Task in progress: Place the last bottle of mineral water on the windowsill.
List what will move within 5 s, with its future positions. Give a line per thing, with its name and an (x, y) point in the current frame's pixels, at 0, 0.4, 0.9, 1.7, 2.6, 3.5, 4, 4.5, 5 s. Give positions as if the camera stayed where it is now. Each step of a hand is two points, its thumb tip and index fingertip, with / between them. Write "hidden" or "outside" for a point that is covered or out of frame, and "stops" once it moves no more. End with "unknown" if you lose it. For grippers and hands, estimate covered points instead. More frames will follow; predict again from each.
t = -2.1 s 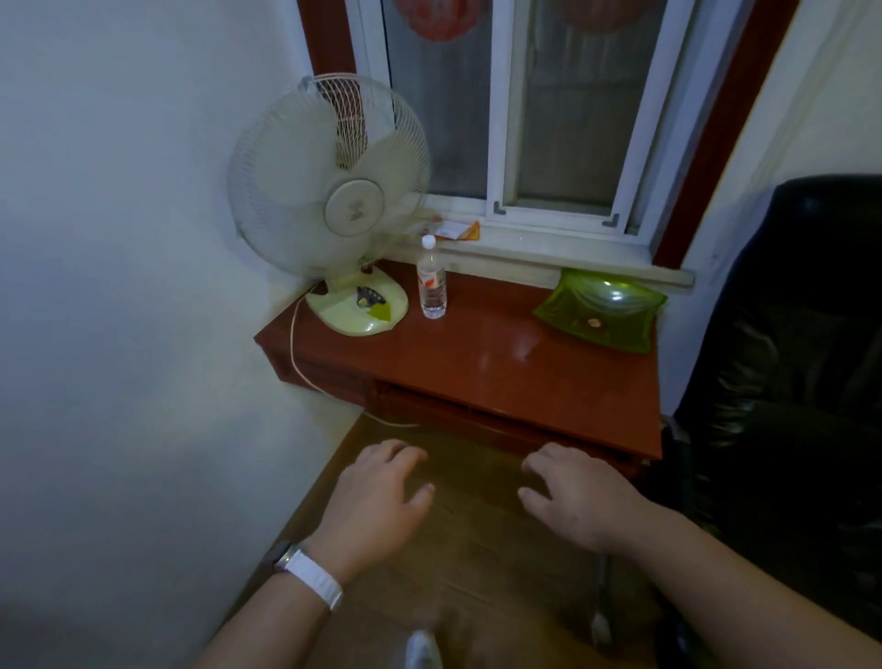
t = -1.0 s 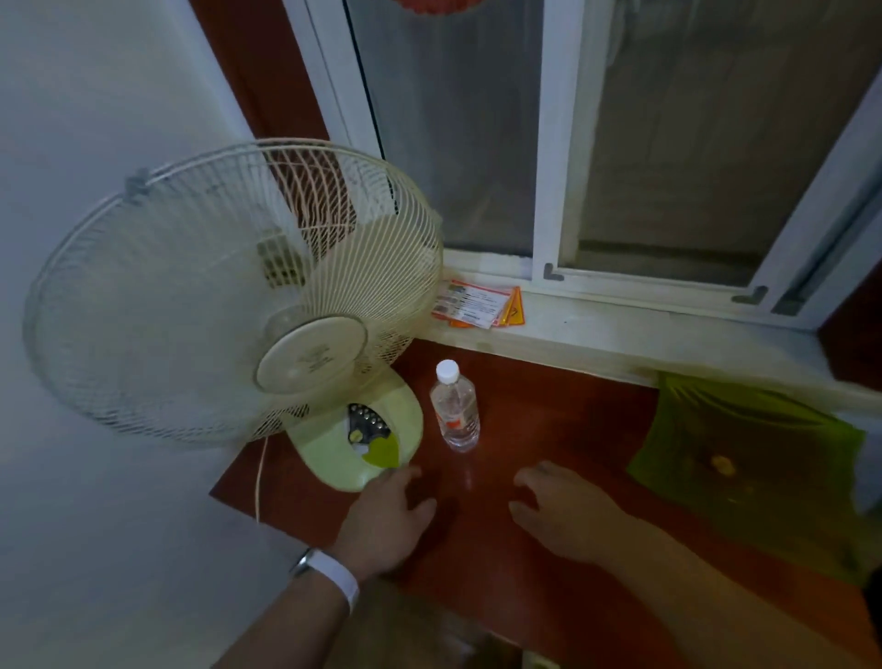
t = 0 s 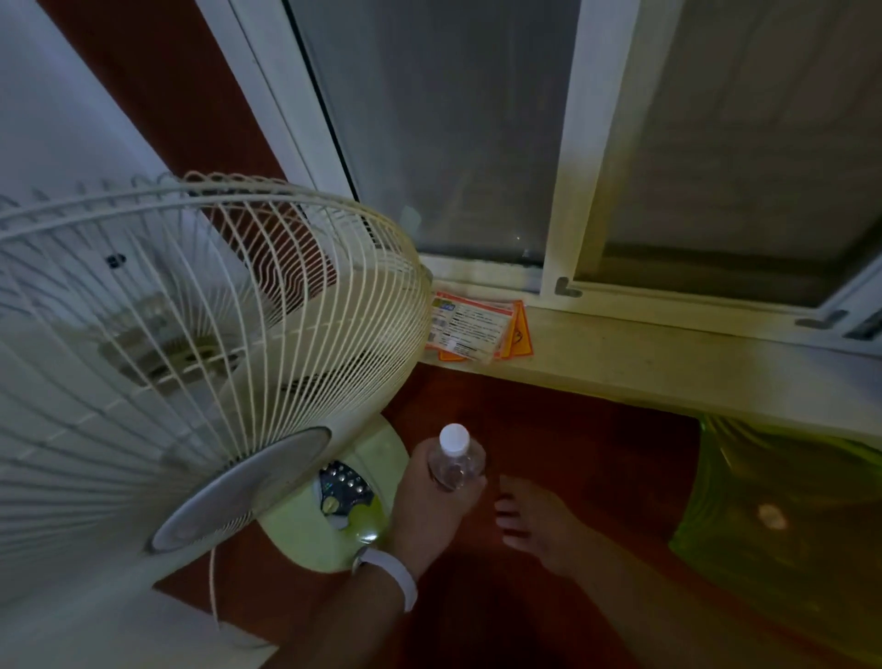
clear mineral water bottle with white cap: (456, 463) (471, 471) (508, 492) (696, 633) hidden hidden hidden hidden hidden
left hand: (485, 485)/(459, 457) (490, 494)/(475, 453) (537, 523)/(506, 466) outside/(739, 601) unknown
right hand: (500, 478)/(497, 487) (501, 469)/(492, 483) (535, 496)/(510, 502) (708, 662)/(633, 623) unknown

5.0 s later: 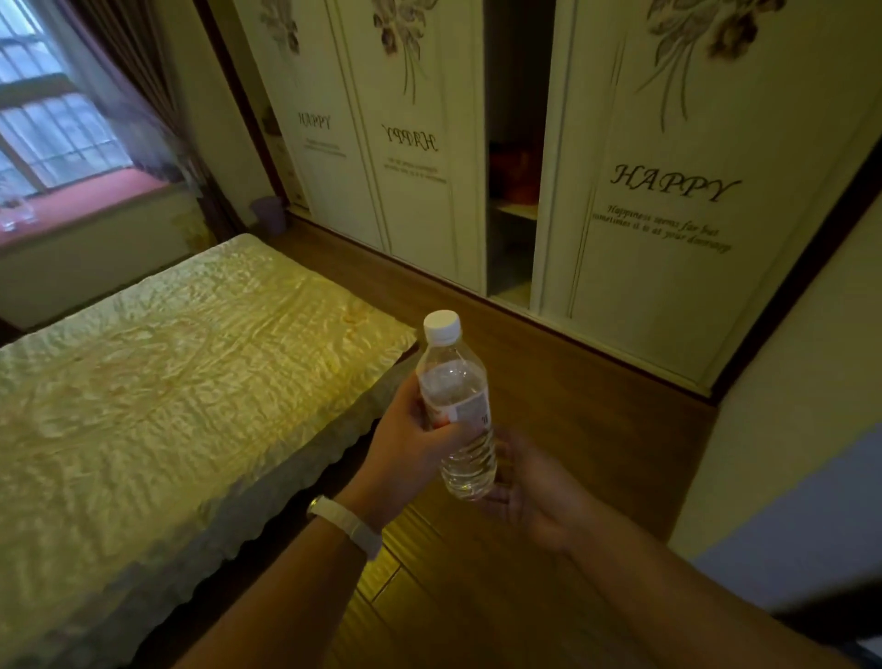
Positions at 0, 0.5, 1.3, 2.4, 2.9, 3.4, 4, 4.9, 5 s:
clear mineral water bottle with white cap: (456, 408) (447, 287) (438, 202) (438, 142) (377, 126) (334, 136) (319, 111) (246, 110) (242, 111)
left hand: (479, 425)/(463, 375) (460, 295)/(451, 263) (446, 208)/(439, 187) (444, 145)/(436, 131) (384, 126)/(373, 116) (342, 136)/(327, 131) (325, 113)/(313, 107) (252, 111)/(241, 104) (248, 112)/(237, 106)
right hand: (487, 429)/(465, 449) (474, 314)/(457, 327) (458, 228)/(446, 234) (452, 159)/(444, 167) (392, 140)/(388, 150) (349, 147)/(344, 155) (330, 125)/(326, 130) (259, 120)/(256, 126) (256, 121)/(252, 126)

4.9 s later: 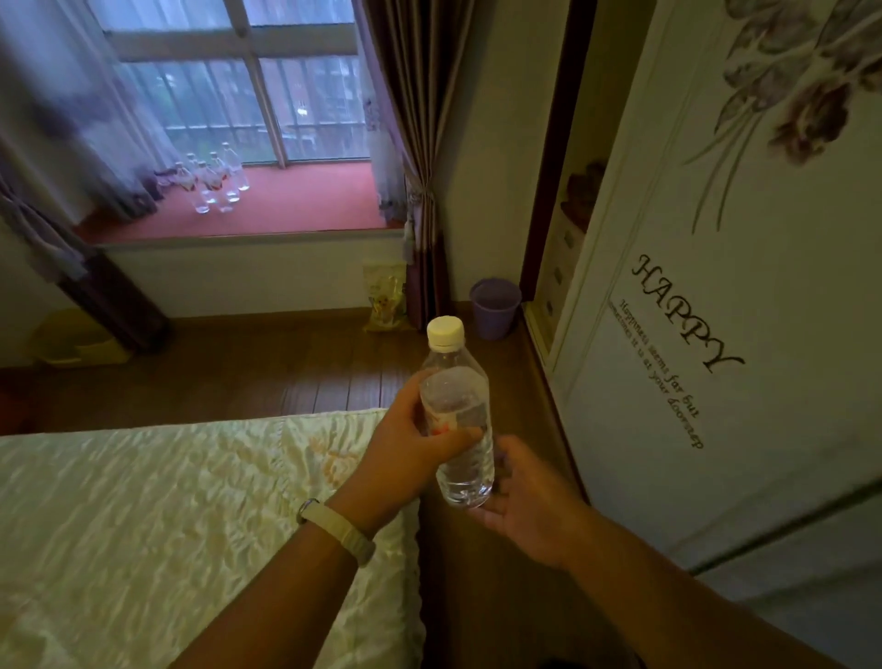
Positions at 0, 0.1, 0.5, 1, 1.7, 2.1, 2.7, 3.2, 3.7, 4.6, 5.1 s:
clear mineral water bottle with white cap: (456, 414) (449, 390) (462, 300) (489, 223) (379, 163) (311, 156) (225, 157) (190, 146) (123, 144) (137, 142) (158, 151)
left hand: (474, 433)/(455, 376) (465, 409)/(447, 357) (477, 306)/(458, 281) (501, 230)/(484, 208) (391, 165)/(379, 154) (323, 155)/(304, 149) (238, 155)/(214, 151) (201, 146)/(180, 140) (135, 145)/(121, 138) (144, 146)/(137, 139) (163, 150)/(161, 152)
right hand: (488, 441)/(467, 447) (480, 419)/(461, 425) (484, 322)/(470, 328) (504, 245)/(492, 250) (397, 187)/(391, 200) (331, 172)/(326, 185) (245, 173)/(240, 182) (209, 165)/(207, 177) (148, 165)/(149, 181) (154, 158)/(150, 164) (176, 169)/(173, 173)

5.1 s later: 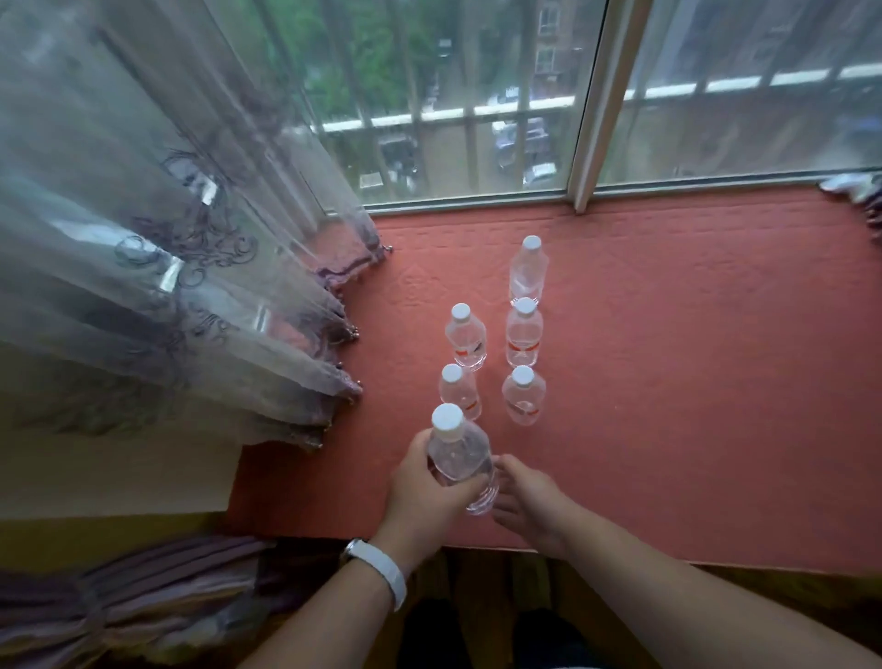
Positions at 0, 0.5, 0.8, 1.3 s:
left hand: (492, 480)/(460, 444) (469, 464)/(445, 436) stops
right hand: (490, 464)/(474, 468) (471, 453)/(463, 466) (476, 452)/(464, 451) (475, 450)/(468, 449)

